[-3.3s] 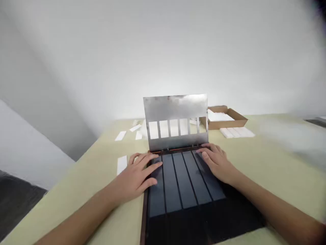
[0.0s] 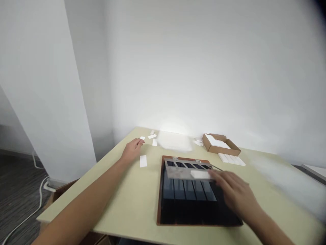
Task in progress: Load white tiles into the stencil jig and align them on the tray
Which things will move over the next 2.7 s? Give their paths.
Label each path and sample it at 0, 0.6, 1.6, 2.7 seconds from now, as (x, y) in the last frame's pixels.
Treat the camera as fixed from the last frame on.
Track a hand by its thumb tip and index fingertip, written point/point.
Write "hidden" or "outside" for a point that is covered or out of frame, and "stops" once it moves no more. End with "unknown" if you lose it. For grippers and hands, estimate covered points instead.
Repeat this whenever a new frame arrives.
hinged metal stencil lid: (190, 170) (186, 185) stops
white rectangular tile: (143, 161) (143, 161) (169, 171) (168, 172)
right hand: (222, 182)/(207, 171) (214, 215)/(207, 201) (223, 210)/(217, 198) (226, 211)/(216, 198)

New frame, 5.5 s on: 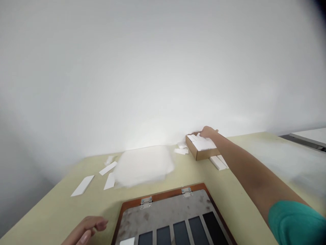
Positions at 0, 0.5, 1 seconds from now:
right hand: (199, 132)/(202, 129) (155, 142)/(159, 139) outside/(62, 228)

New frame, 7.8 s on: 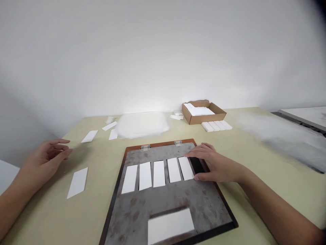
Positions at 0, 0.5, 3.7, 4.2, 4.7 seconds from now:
right hand: (195, 180)/(184, 157) (194, 179)/(184, 158) (181, 178)/(174, 169) stops

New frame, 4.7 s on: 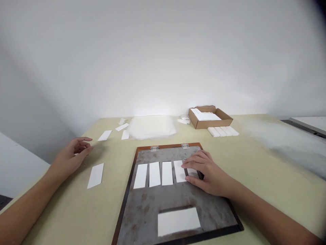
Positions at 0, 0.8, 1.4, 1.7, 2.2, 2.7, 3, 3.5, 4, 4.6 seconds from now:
left hand: (91, 146)/(89, 142) (95, 147)/(94, 143) (95, 147)/(94, 143) (95, 147)/(94, 143) (95, 147)/(94, 143) (95, 147)/(94, 143) (96, 147)/(95, 143) stops
right hand: (187, 179)/(182, 170) (170, 188)/(162, 161) (172, 184)/(163, 163) (175, 182)/(166, 161) (176, 182)/(167, 163) (175, 183)/(166, 163) (169, 181)/(161, 156) (159, 190)/(149, 163) (159, 189)/(149, 164) (157, 187)/(150, 163)

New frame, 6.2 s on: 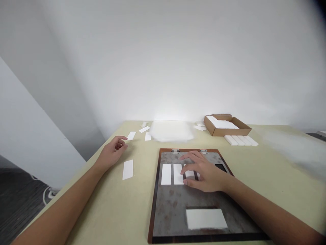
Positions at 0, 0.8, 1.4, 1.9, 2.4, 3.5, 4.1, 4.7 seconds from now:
hinged metal stencil lid: (197, 189) (197, 189) (197, 189) (197, 189) (197, 189) (200, 180) (190, 135) (189, 127)
right hand: (186, 184)/(183, 177) (278, 198)/(257, 177) outside/(226, 243) unknown

